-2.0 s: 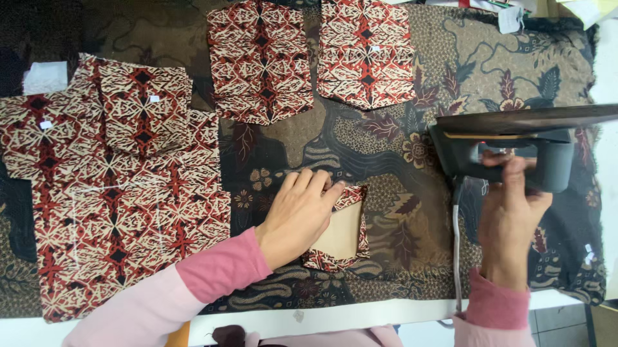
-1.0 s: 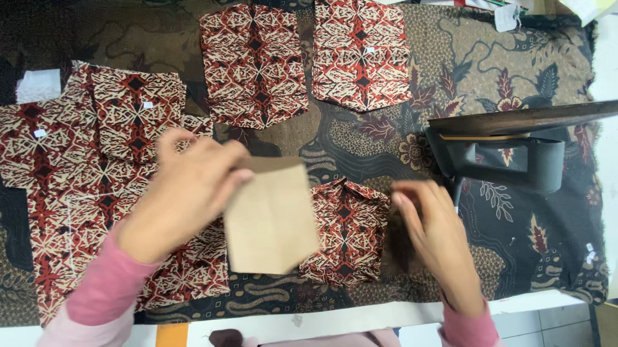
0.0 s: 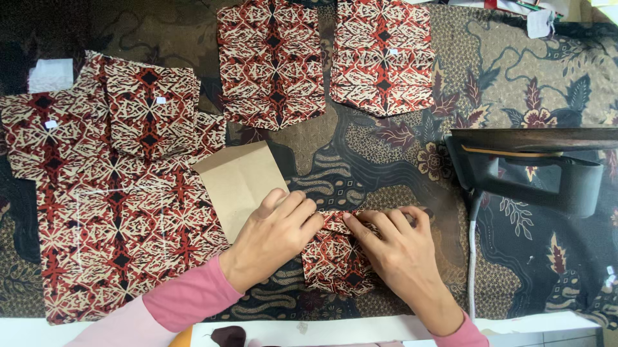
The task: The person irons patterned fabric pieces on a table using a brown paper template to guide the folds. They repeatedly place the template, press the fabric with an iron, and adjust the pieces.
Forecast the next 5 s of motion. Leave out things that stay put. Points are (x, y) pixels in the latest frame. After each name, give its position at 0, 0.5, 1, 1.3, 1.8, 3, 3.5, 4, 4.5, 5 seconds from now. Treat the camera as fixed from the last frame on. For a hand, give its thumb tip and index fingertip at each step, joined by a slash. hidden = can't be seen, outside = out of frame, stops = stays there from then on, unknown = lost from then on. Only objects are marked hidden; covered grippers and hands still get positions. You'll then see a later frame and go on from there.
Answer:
grey electric iron: (533, 164) (533, 164) (533, 164) (533, 164) (437, 233) (394, 212) (374, 213) (375, 201) (489, 148) (489, 148)
red patterned fabric pocket piece: (338, 253) (358, 250) (355, 257) (352, 257) (350, 257) (351, 256) (355, 263) (347, 251) (352, 251) (355, 255)
left hand: (307, 228)/(314, 219) (347, 230)/(356, 218) (359, 238)/(377, 224) (354, 245)/(369, 225) (346, 247)/(363, 225) (319, 270)/(321, 232) (320, 285)/(332, 260) (355, 270)/(369, 247) (386, 221)/(395, 216) (377, 224)/(384, 218)
right hand: (360, 239)/(347, 215) (407, 229)/(406, 213) (401, 240)/(386, 218) (489, 203)/(545, 198) (424, 241)/(451, 227) (374, 230)/(408, 215) (355, 240)/(378, 219) (358, 216)/(387, 203) (512, 188)/(537, 173) (398, 265)/(406, 243)

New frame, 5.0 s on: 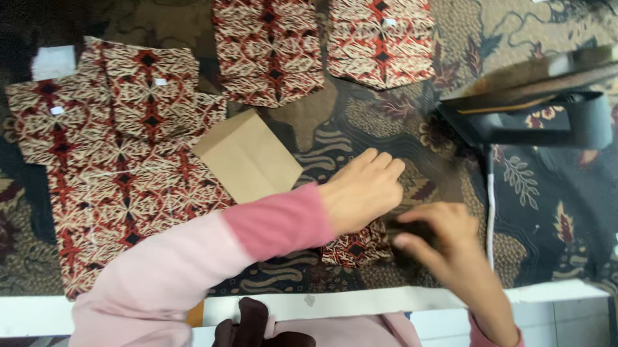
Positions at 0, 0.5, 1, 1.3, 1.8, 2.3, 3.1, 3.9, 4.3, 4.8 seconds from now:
brown paper template: (248, 158) (221, 162) (291, 149) (291, 149) (291, 149) (291, 149) (291, 149) (353, 240) (360, 241) (378, 253)
red patterned fabric pocket piece: (355, 236) (256, 245) (262, 244) (260, 244) (203, 197) (131, 83) (139, 78) (144, 99) stops
red patterned fabric pocket piece: (380, 34) (380, 34) (380, 34) (380, 34) (380, 34) (380, 34) (380, 34) (391, 40) (391, 32) (389, 28)
left hand: (375, 202)/(382, 196) (210, 237)/(206, 203) (227, 225)/(212, 191) (220, 225)/(214, 194) (147, 172)/(134, 137) (87, 40)/(74, 22) (169, 88)/(153, 33) (401, 99)/(400, 95) (392, 74)/(397, 76) (394, 72)/(385, 67)
right hand: (397, 241)/(404, 219) (270, 187)/(250, 157) (309, 213)/(319, 205) (297, 219)/(303, 214) (243, 150)/(247, 145) (144, 52)/(172, 22) (194, 99)/(205, 51) (374, 218)/(365, 205) (382, 220)/(375, 208) (396, 238)/(389, 225)

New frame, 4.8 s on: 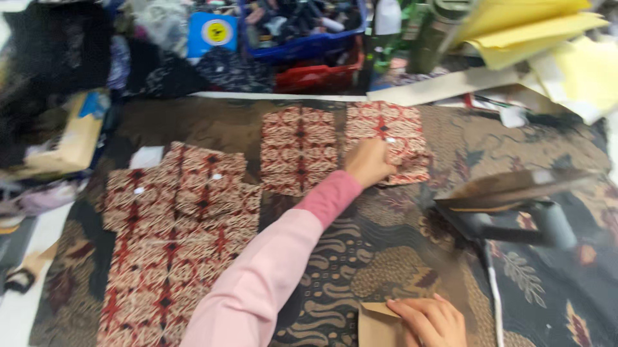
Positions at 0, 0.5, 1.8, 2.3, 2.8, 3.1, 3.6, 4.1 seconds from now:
brown paper template: (383, 326) (404, 328) (452, 282) (359, 318) (363, 308) (357, 291) (338, 289) (339, 284)
red patterned fabric pocket piece: (386, 142) (377, 83) (351, 275) (342, 261) stops
left hand: (393, 171)/(385, 167) (367, 95)/(372, 90) (346, 292)/(349, 266) (327, 299)/(330, 293) (348, 300)/(354, 276) (326, 291)/(331, 275) (307, 318)/(313, 271) (311, 334)/(310, 264)
right hand: (405, 319)/(396, 302) (431, 321)/(422, 299) (493, 266)/(489, 256) (355, 299)/(358, 253) (396, 315)/(431, 260) (397, 302)/(418, 254) (365, 304)/(366, 272) (359, 314)/(379, 248)

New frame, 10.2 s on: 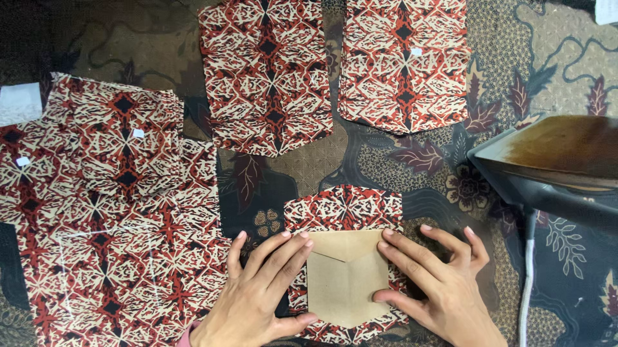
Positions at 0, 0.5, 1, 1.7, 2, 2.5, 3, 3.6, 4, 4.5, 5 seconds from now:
grey electric iron: (554, 168) (554, 168) (554, 168) (554, 168) (554, 168) (554, 168) (554, 168) (554, 168) (458, 208) (440, 219) outside
brown paper template: (348, 277) (347, 270) (346, 268) (347, 265) (350, 264) (349, 259) (355, 255) (359, 256) stops
red patterned fabric pocket piece: (345, 228) (345, 228) (345, 228) (345, 228) (345, 228) (345, 228) (344, 266) (347, 264) (351, 262) stops
left hand: (314, 323)/(306, 244) (314, 315)/(303, 239) (312, 314)/(304, 238) (314, 307)/(307, 234) (322, 304)/(310, 232) (326, 273)/(344, 234) (320, 282)/(346, 219) (324, 278)/(356, 211) (329, 273)/(354, 210) stops
right hand: (376, 300)/(383, 244) (375, 296)/(383, 237) (374, 297)/(391, 230) (375, 294)/(389, 230) (378, 288)/(383, 250) (375, 282)/(380, 255) (379, 209)/(377, 164) (547, 218)/outside (449, 209)/(491, 194) (414, 215)/(454, 202) (585, 204)/(610, 198)

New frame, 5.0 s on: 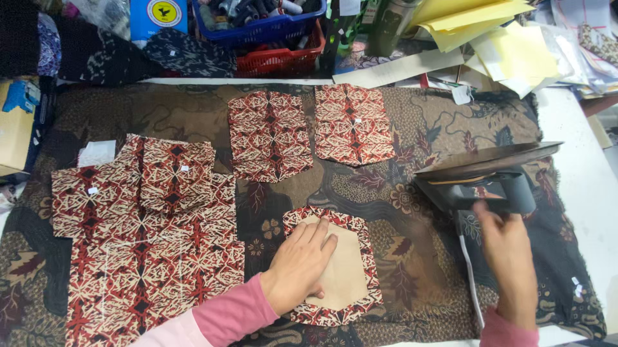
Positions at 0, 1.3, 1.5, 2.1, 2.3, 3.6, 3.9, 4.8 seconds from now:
grey electric iron: (483, 177) (489, 174) (489, 174) (491, 174) (421, 185) (483, 171) (496, 183) (496, 183)
brown paper template: (341, 269) (327, 269) (328, 270) (342, 266) (345, 266) (335, 265) (339, 265) (329, 278)
left hand: (317, 296)/(332, 235) (316, 213)/(315, 210) (318, 230)/(323, 212) (332, 248)/(322, 217) (332, 248)/(324, 218) (323, 283)/(308, 245) (325, 282)/(310, 246) (301, 246)/(305, 236)
right hand: (469, 202)/(483, 199) (344, 245)/(331, 213) (343, 243)/(336, 214) (483, 190)/(506, 184) (420, 190)/(438, 186) (503, 183)/(497, 181) (398, 226)/(400, 218) (338, 252)/(335, 244)

